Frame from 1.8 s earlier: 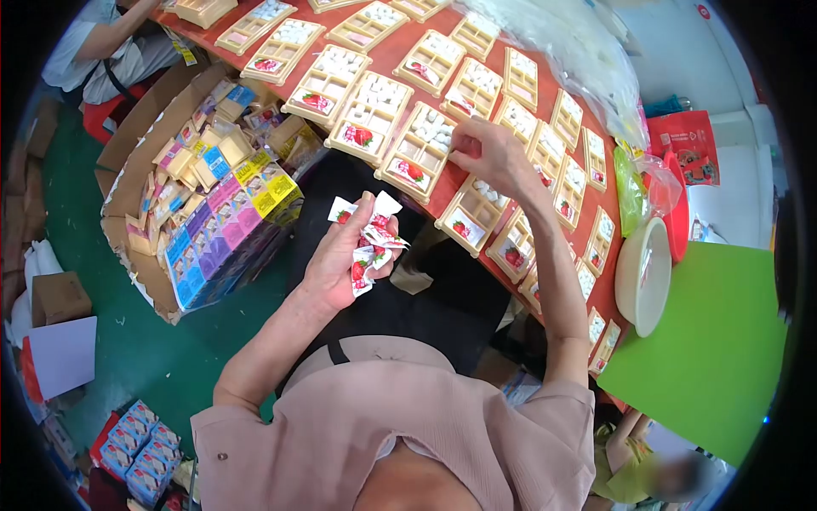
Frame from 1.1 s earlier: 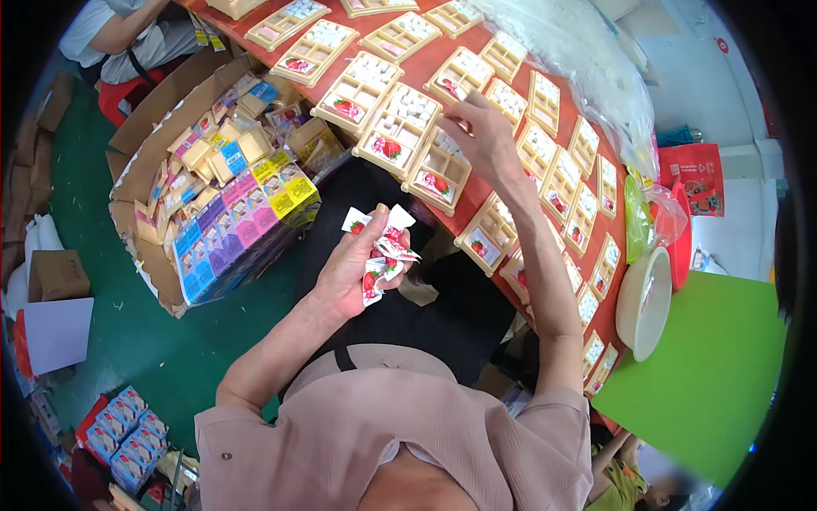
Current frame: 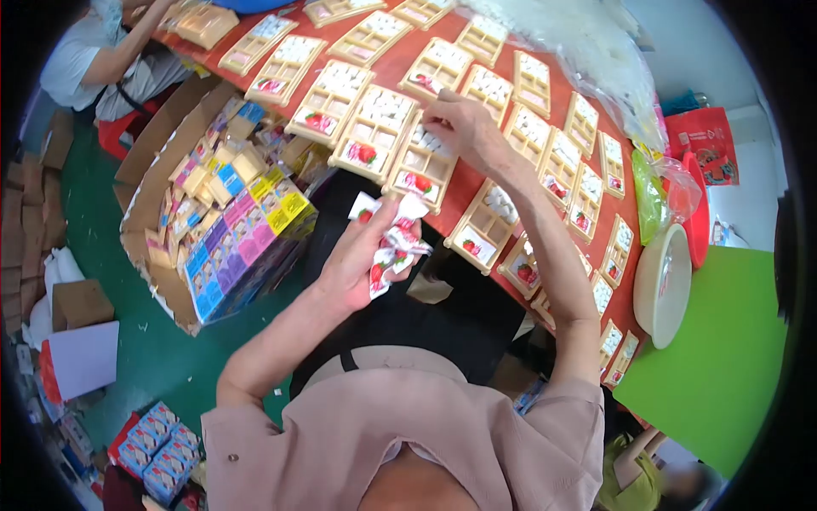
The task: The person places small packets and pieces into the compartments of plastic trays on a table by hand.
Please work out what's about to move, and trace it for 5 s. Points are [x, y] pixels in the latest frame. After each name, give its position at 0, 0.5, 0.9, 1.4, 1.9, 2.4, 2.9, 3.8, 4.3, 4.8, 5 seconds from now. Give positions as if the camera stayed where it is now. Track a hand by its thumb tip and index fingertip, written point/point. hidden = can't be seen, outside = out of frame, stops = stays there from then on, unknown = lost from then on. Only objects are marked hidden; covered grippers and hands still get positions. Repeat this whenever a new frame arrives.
bunch of strawberry-print packets: [394, 239] [426, 186] [384, 136] [322, 91] [299, 93] [288, 98] [316, 78] [359, 79] [344, 77] [374, 95] [404, 106]
strawberry-print packet: hidden hidden [378, 46] [364, 47] [351, 49] stops
strawberry-print packet: hidden hidden hidden [329, 51] outside [318, 8] stops
strawberry-print packet: hidden hidden hidden hidden hidden hidden [328, 58] [429, 14] [411, 12] stops
strawberry-print packet: hidden hidden hidden hidden hidden hidden hidden hidden hidden [397, 83] [426, 89]
left hand: [389, 196]/[411, 211] [437, 136]/[452, 159] [384, 92]/[401, 108] [310, 49]/[336, 58] [286, 54]/[305, 58] [274, 60]/[295, 66] [305, 36]/[327, 40] [350, 38]/[372, 44] [336, 36]/[356, 39] [363, 49]/[395, 53] [398, 57]/[419, 63]
right hand: [432, 127]/[431, 120] [405, 134]/[405, 132] [364, 26]/[367, 29] [325, 46]/[327, 48] outside [328, 12]/[324, 10] [327, 45]/[323, 42] [432, 7]/[431, 11] [410, 11]/[415, 11] [415, 77]/[402, 63] [447, 90]/[438, 83]

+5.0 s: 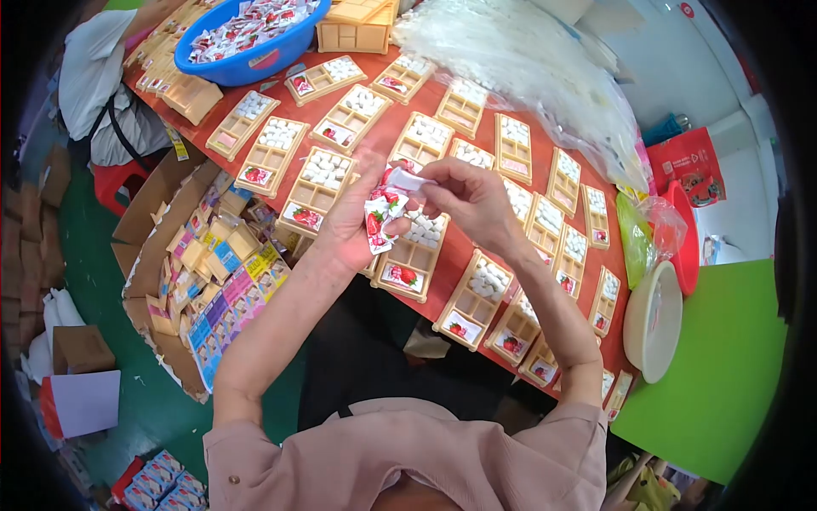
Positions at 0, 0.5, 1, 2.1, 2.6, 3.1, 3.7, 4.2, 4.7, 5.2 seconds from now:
bunch of strawberry-print packets: [386, 208] [398, 211] [408, 211] [485, 286] [509, 326] [513, 328] [510, 328] [507, 311] [521, 340] [517, 343]
strawberry-print packet: [407, 180] [472, 111] [455, 114] stops
strawberry-print packet: hidden hidden hidden hidden [522, 292] [546, 274] [559, 193] stops
left hand: [377, 156]/[399, 160] [398, 162]/[417, 170] [403, 164]/[425, 177] [488, 229]/[514, 253] [526, 278]/[541, 298] [537, 292]/[540, 294] [530, 286]/[537, 295] [523, 269]/[538, 283] [543, 286]/[552, 308] [543, 312]/[544, 309]
right hand: [427, 190]/[418, 182] [486, 119]/[482, 117] [456, 138]/[454, 136] [533, 214]/[527, 204] [548, 308]/[548, 302] [575, 279]/[573, 279] [575, 214]/[570, 199] [571, 276]/[567, 261] [555, 311]/[552, 301] [554, 323]/[546, 319]

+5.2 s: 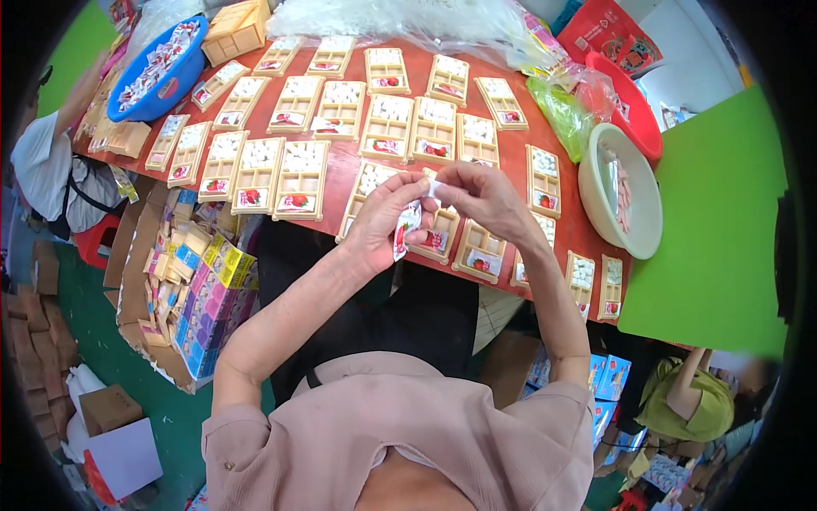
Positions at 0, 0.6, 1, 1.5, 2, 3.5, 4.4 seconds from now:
bunch of strawberry-print packets: [408, 224] [399, 283] [335, 303] [255, 336] [235, 314] [181, 280] [351, 308]
left hand: [421, 180]/[425, 180] [389, 224]/[413, 237] [310, 256]/[341, 268] [222, 309]/[246, 305] [200, 291]/[221, 280] [166, 275]/[176, 262] [337, 283]/[354, 284]
right hand: [441, 190]/[437, 191] [410, 268]/[407, 248] [366, 309]/[362, 286] [373, 342]/[370, 329] [266, 298]/[264, 290] [171, 307]/[156, 300] [359, 331]/[356, 310]

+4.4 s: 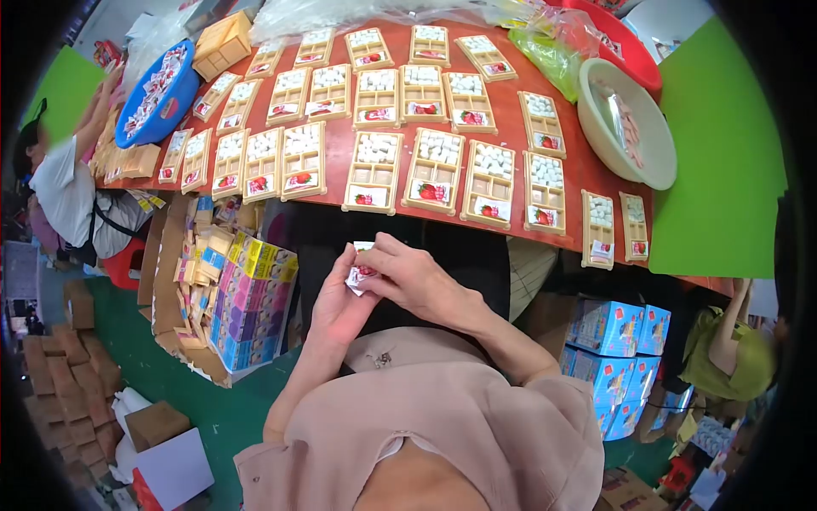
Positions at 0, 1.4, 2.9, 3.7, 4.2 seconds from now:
bunch of strawberry-print packets: [361, 268] [337, 267] [405, 283] [420, 284] [440, 277]
left hand: [344, 246]/[361, 245] [317, 241]/[339, 243] [398, 258]/[412, 259] [415, 262]/[424, 261] [436, 251]/[447, 252]
right hand: [365, 284]/[360, 265] [315, 110]/[316, 104] [617, 260]/[622, 246] [606, 228]/[609, 217] [593, 242]/[597, 230]

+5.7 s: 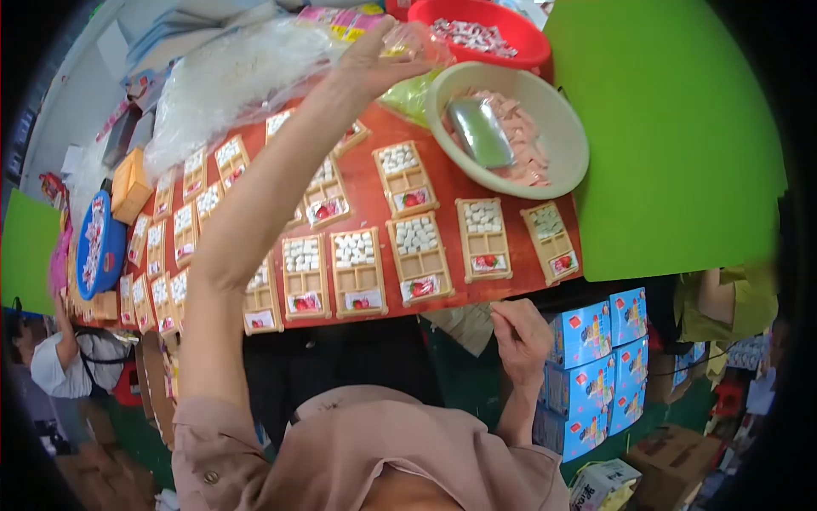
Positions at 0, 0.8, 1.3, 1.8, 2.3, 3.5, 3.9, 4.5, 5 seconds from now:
left hand: [387, 20]/[386, 44] [244, 367]/[250, 346] unknown
right hand: [496, 313]/[499, 306] [411, 334]/[414, 328] [378, 353]/[380, 349] [381, 353]/[378, 351] [365, 357]/[361, 350] [289, 406]/[287, 391] unknown

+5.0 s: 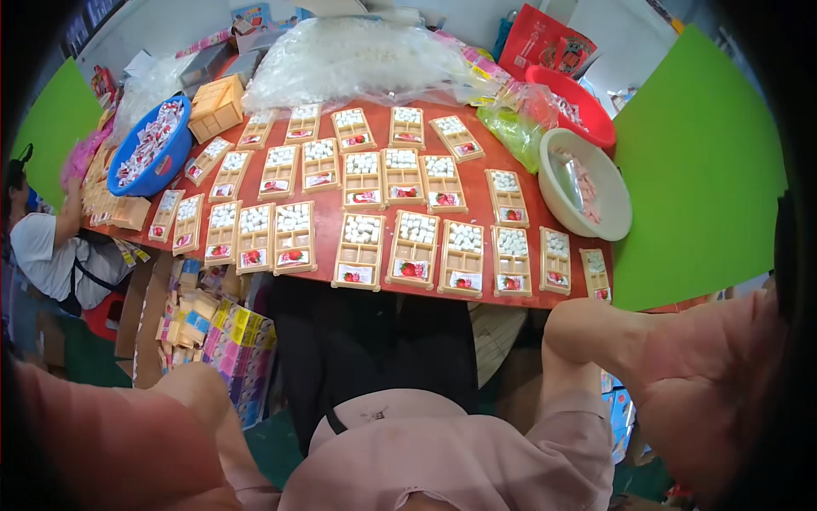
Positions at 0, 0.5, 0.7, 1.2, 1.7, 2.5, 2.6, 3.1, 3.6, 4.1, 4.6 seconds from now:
right hand: [673, 481]/[757, 333] [681, 481]/[755, 339] [687, 478]/[756, 340] [699, 474]/[757, 347] [709, 471]/[761, 356] [717, 466]/[755, 371] [719, 467]/[758, 373] unknown

